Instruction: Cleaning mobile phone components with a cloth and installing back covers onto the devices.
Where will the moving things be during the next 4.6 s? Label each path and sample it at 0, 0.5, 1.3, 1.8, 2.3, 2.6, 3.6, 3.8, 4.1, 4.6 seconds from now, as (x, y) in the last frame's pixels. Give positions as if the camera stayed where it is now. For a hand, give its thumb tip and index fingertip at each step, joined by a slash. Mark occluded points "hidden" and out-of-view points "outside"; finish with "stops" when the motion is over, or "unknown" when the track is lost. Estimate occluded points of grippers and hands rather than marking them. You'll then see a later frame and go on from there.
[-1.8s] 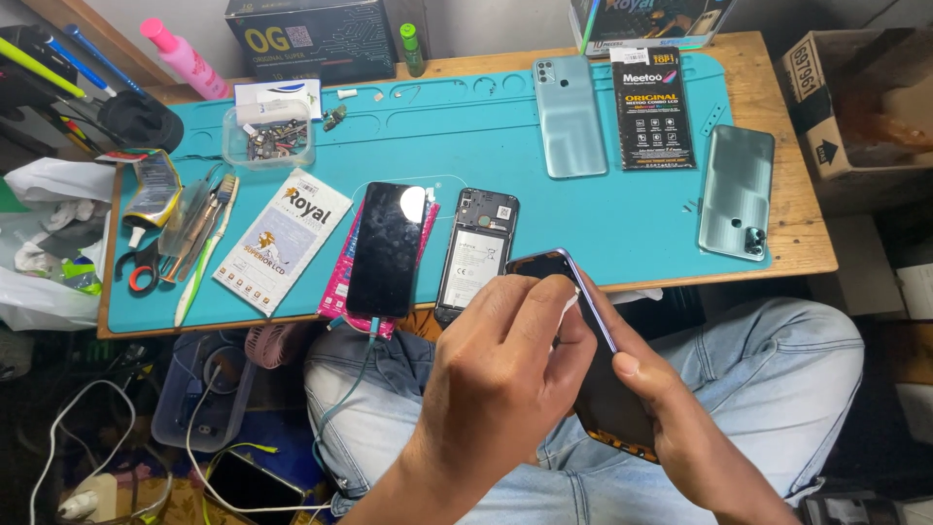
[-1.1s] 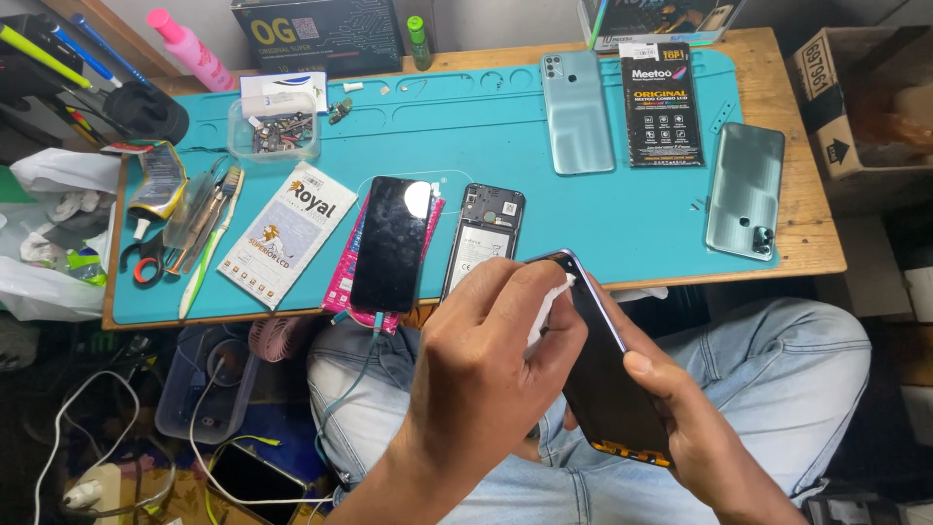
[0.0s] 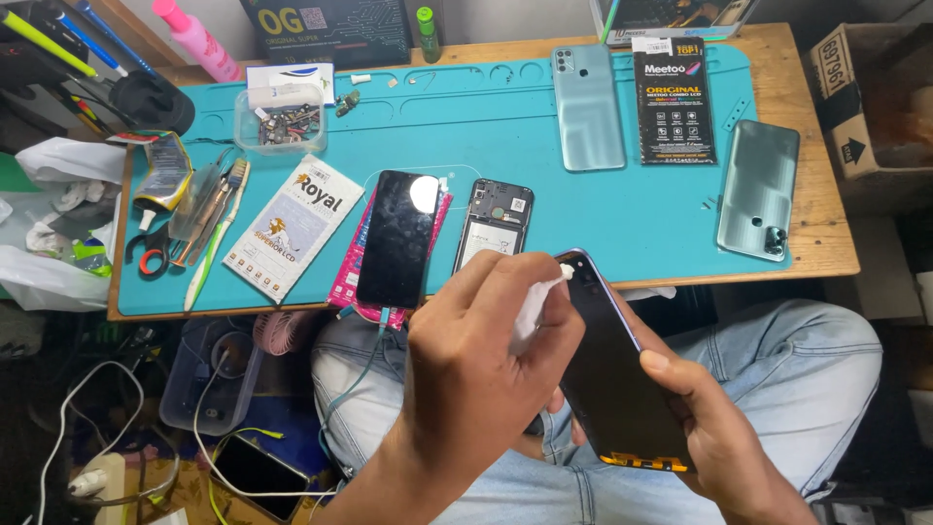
white cleaning cloth: (534, 306) (379, 256) (220, 204) (169, 204) stops
purple phone back cover: (612, 367) (608, 372) (618, 356) (584, 322) (582, 327) (568, 295) (453, 276) (458, 274) (461, 273) (470, 266)
left hand: (543, 281)/(553, 282) (528, 288)/(559, 294) (242, 192)/(210, 146) unknown
right hand: (648, 352)/(588, 286) (633, 363)/(568, 278) (679, 323)/(624, 330) (608, 344)/(599, 319) (625, 282)/(628, 225) (611, 261)/(611, 216) (497, 255)/(504, 176) (484, 257)/(490, 175) (488, 259)/(498, 178) (497, 266)/(493, 229)

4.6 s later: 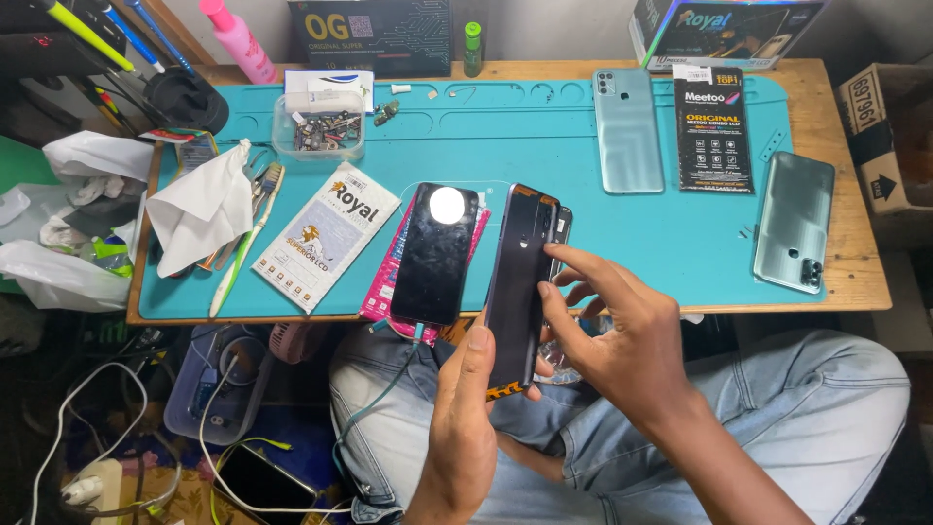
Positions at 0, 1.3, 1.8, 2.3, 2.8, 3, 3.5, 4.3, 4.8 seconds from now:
purple phone back cover: (520, 289) (533, 349) (533, 351) (557, 314) (555, 292) (545, 290) (457, 280) (515, 264) (594, 268)
phone body with exposed battery: (561, 233) (561, 233) (561, 233) (561, 233) (561, 233) (561, 233) (528, 267) (611, 284) (649, 297)
left hand: (477, 330)/(537, 305) (552, 279)/(523, 253) (549, 282)/(517, 250) (558, 296)/(541, 259) (528, 321)/(562, 293) (514, 322)/(554, 296) (424, 317)/(473, 296) (484, 314)/(498, 263) (577, 321)/(578, 264)
right hand: (547, 290)/(547, 252) (569, 325)/(563, 274) (566, 334)/(561, 276) (587, 310)/(590, 255) (583, 302)/(591, 242) (589, 296)/(586, 245) (520, 300)/(567, 204) (619, 283)/(608, 248) (645, 305)/(632, 250)

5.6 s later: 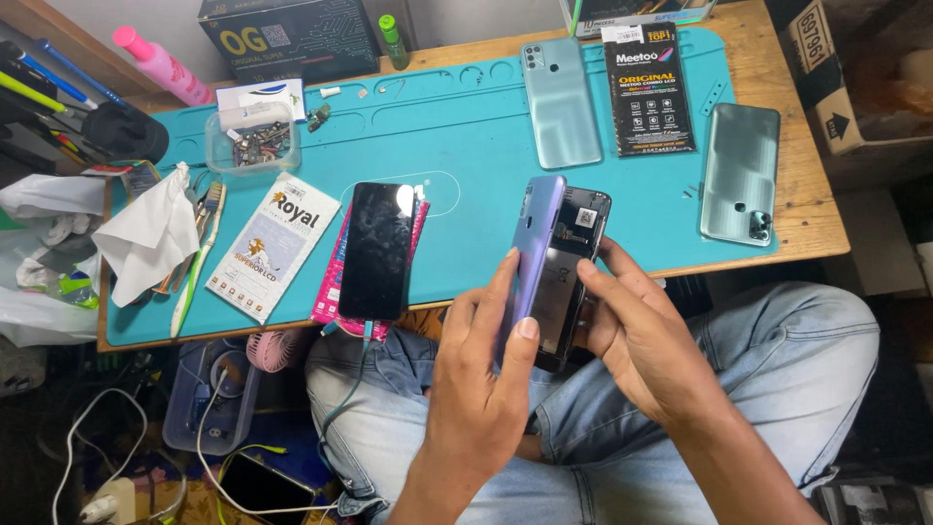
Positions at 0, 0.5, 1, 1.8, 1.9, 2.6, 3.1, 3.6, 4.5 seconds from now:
purple phone back cover: (531, 265) (549, 281) (558, 286) (554, 335) (553, 334) (551, 339) (548, 349) (601, 289) (584, 300)
phone body with exposed battery: (570, 277) (578, 281) (560, 289) (549, 336) (547, 335) (544, 340) (541, 351) (594, 291) (577, 303)
left hand: (524, 324)/(512, 255) (563, 340)/(530, 263) (584, 348)/(545, 271) (506, 226)/(503, 269) (504, 225)/(498, 273) (502, 229)/(506, 266) (532, 240)/(532, 270) (528, 303)/(542, 337) (540, 309)/(553, 306)
right hand: (582, 265)/(561, 230) (571, 268)/(559, 230) (567, 270)/(564, 244) (562, 304)/(546, 272) (561, 302)/(545, 273) (559, 302)/(541, 282) (547, 319)/(528, 283) (614, 259)/(603, 239) (602, 270)/(582, 242)

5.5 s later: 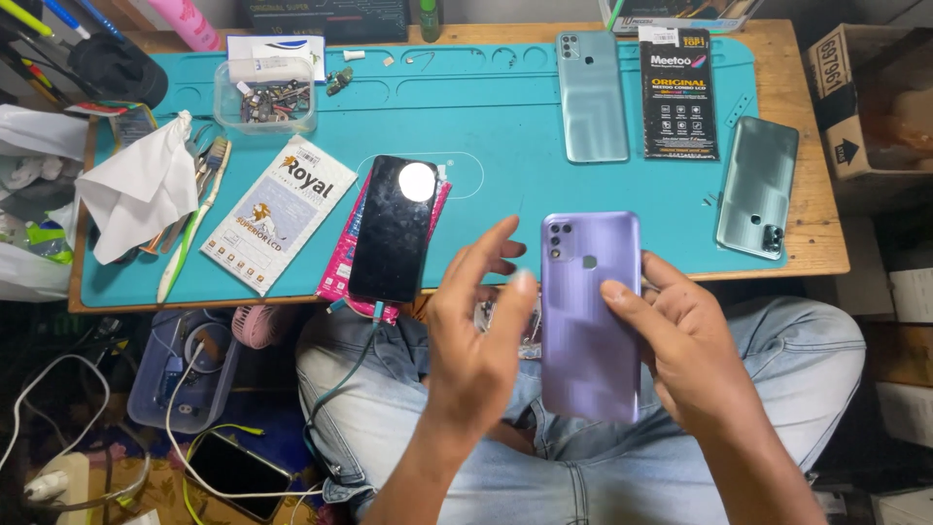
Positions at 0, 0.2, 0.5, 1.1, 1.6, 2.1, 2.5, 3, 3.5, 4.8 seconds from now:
purple phone back cover: (590, 316) (614, 271) (610, 266) (624, 275) (633, 292) (593, 264) (620, 290) (524, 226) (603, 297) (626, 315)
phone body with exposed battery: (590, 316) (614, 271) (610, 269) (620, 292) (624, 306) (585, 292) (614, 303) (565, 290) (598, 309) (626, 317)
left hand: (531, 289)/(531, 236) (599, 366)/(628, 325) (574, 311)/(577, 279) (525, 280)/(540, 260) (578, 298)/(578, 288) (542, 289)/(541, 282) (592, 294)/(601, 266) (513, 266)/(496, 219) (552, 310)/(545, 281) (581, 321)/(585, 312)
right hand: (608, 285)/(601, 239) (640, 247)/(633, 207) (651, 255)/(668, 202) (642, 296)/(651, 273) (621, 315)/(634, 293) (621, 300)/(651, 262) (589, 324)/(608, 289) (570, 332)/(595, 288) (616, 328)/(634, 299) (684, 341)/(592, 286)

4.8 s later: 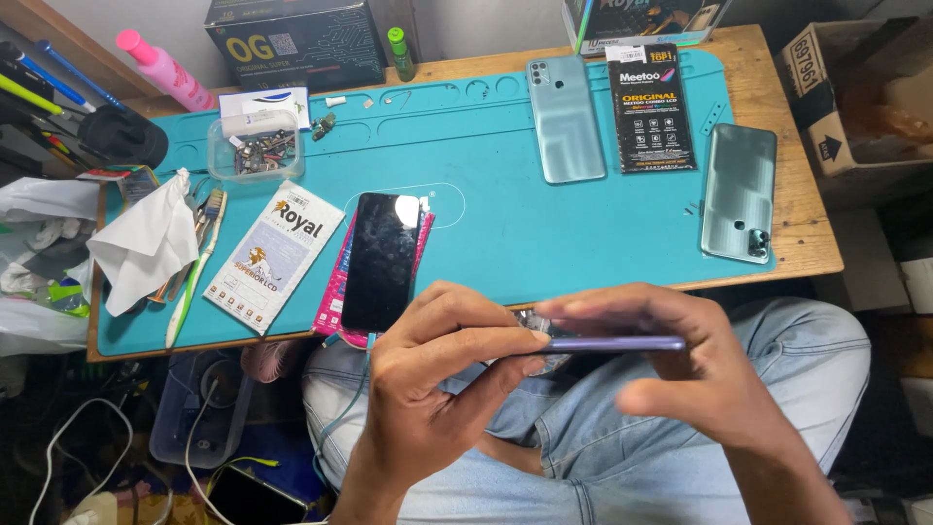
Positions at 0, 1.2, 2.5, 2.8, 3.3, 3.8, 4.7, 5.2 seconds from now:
purple phone back cover: (583, 344) (582, 253) (602, 327) (607, 352) (564, 300) (571, 338) (595, 364) (595, 395)
phone body with exposed battery: (583, 346) (582, 253) (602, 327) (607, 352) (560, 325) (569, 344) (595, 362) (613, 394)
left hand: (541, 352)/(543, 343) (551, 265)/(556, 255) (556, 279)/(537, 196) (569, 315)/(563, 250) (537, 308)/(507, 294) (555, 348)/(548, 327) (542, 320)/(540, 264) (544, 340)/(546, 331)
right hand: (631, 370)/(558, 313) (565, 253)/(579, 195) (608, 303)/(545, 263) (595, 322)/(520, 287) (620, 321)/(561, 298) (573, 363)/(583, 330) (583, 316)/(545, 278) (571, 357)/(506, 321)

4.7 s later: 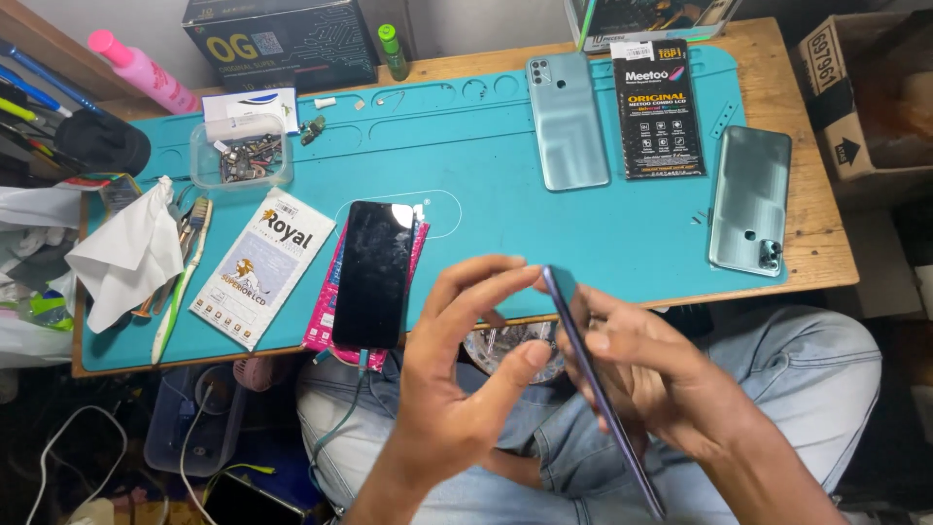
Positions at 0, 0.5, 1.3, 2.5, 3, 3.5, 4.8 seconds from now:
purple phone back cover: (601, 391) (601, 429) (605, 437) (604, 429) (589, 401) (587, 404) (589, 428)
phone body with exposed battery: (601, 388) (620, 428) (617, 426) (604, 408) (575, 372) (573, 375) (592, 403)
left hand: (545, 348)/(542, 286) (546, 371)/(548, 361) (554, 384)/(556, 376) (588, 407)/(584, 405) (619, 436)/(617, 428) (618, 434)/(619, 427) (579, 423)/(577, 408)
right hand: (588, 336)/(548, 290) (576, 386)/(506, 338) (574, 388)/(512, 324) (571, 376)/(509, 321) (573, 382)/(533, 317) (571, 387)/(527, 323) (584, 396)/(529, 322)

